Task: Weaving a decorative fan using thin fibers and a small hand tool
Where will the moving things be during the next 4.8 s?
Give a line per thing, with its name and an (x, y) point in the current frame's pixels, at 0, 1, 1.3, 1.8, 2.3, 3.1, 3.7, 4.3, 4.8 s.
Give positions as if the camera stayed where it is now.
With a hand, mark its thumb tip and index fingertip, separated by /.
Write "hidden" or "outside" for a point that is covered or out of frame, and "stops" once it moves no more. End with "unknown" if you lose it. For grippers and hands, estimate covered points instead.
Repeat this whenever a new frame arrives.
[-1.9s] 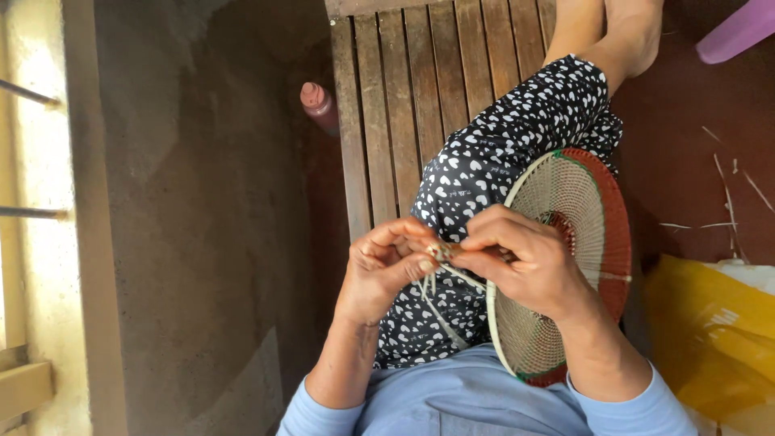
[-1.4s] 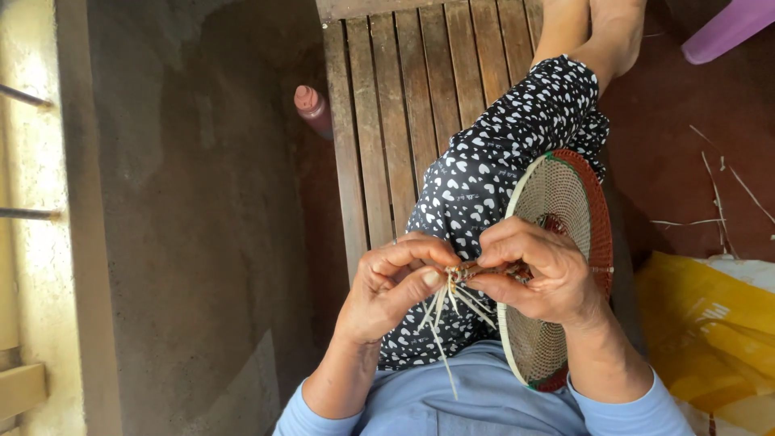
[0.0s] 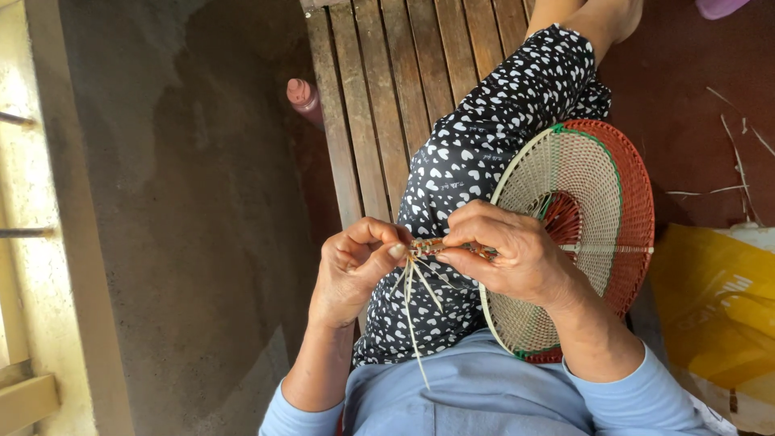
woven red, cream and green hand fan: (564, 233) (571, 233) (574, 235) (583, 238) (587, 241) (592, 245) stops
left hand: (406, 244)/(401, 248) (407, 237)/(400, 244) (410, 236)/(402, 243) (411, 232)/(406, 237) (415, 239)/(408, 231) (412, 242)/(406, 238) (416, 237)/(411, 233) (440, 251)/(421, 221) (438, 242)/(422, 226)
right hand: (440, 250)/(445, 248) (440, 241)/(442, 244) (440, 239)/(444, 244) (438, 235)/(449, 242) (442, 233)/(451, 244) (444, 237)/(444, 233) (443, 239)/(444, 231) (440, 231)/(438, 235) (470, 228)/(485, 243)

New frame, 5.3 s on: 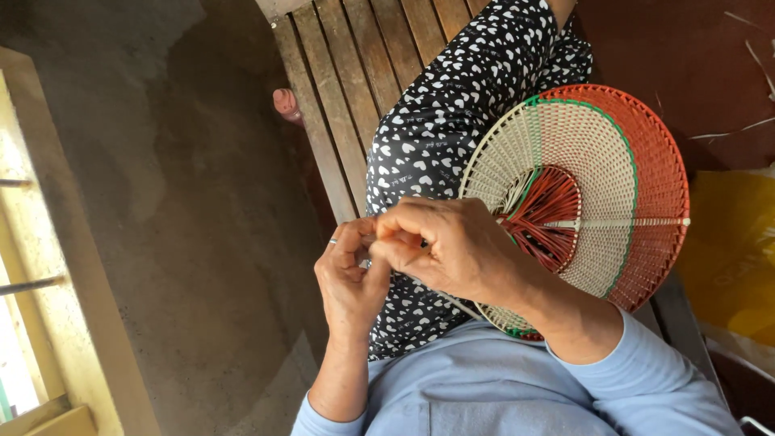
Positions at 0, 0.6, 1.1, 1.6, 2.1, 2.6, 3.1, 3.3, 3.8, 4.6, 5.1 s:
woven red, cream and green hand fan: (566, 218) (561, 217) (578, 205) (578, 207) (569, 211) (570, 213) (567, 216) stops
left hand: (390, 236)/(383, 230) (384, 229)/(390, 230) (385, 236)/(386, 229) (385, 234)/(388, 227) (383, 233)/(388, 228) (381, 232)/(388, 226) (383, 234)/(387, 222) (377, 241)/(380, 229) (398, 247)/(394, 240) (385, 235)/(381, 232) (369, 236)/(365, 243)
right hand: (379, 237)/(385, 243) (429, 232)/(414, 223) (433, 232)/(411, 225) (429, 232)/(413, 229) (420, 234)/(405, 230) (418, 234)/(404, 233) (411, 233)/(414, 241) (408, 232)/(408, 241) (409, 240)/(394, 220) (408, 234)/(401, 233) (412, 233)/(408, 235)

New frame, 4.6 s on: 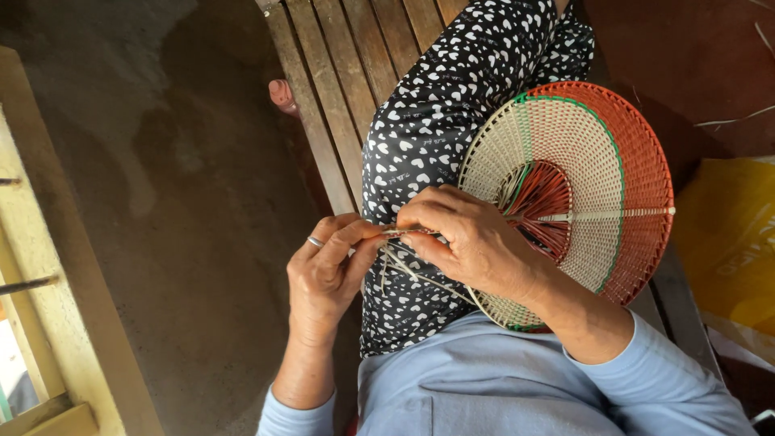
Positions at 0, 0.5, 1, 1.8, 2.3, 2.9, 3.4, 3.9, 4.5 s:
left hand: (381, 234)/(377, 230) (365, 235)/(361, 242) (364, 234)/(364, 242) (386, 230)/(383, 235) (364, 238)/(365, 249) (361, 238)/(362, 250) (384, 225)/(385, 233) (377, 222)/(381, 225) (376, 223)/(381, 222)
right hand: (405, 233)/(397, 232) (409, 230)/(405, 233) (407, 228)/(406, 233) (409, 228)/(409, 221) (406, 230)/(408, 224) (408, 230)/(410, 226) (404, 234)/(404, 224) (424, 231)/(411, 227) (422, 232)/(407, 223)

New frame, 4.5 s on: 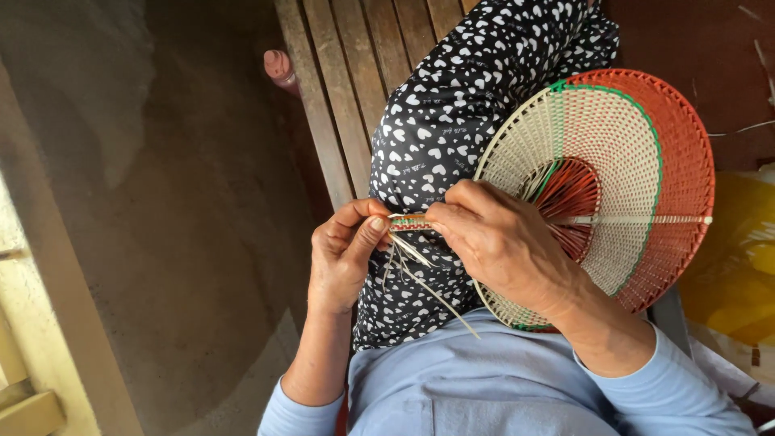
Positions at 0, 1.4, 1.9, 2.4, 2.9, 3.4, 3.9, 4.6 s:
left hand: (384, 215)/(388, 214) (389, 218)/(392, 219) (388, 216)/(390, 216) (378, 216)/(378, 221) (382, 225)/(383, 235) (394, 233)/(387, 230) (400, 235)/(398, 229) (384, 230)/(380, 231)
right hand: (434, 228)/(418, 217) (429, 226)/(415, 219) (422, 225)/(411, 219) (420, 228)/(395, 207) (420, 227)/(393, 220) (407, 230)/(396, 222) (410, 227)/(400, 227) (414, 228)/(417, 229)

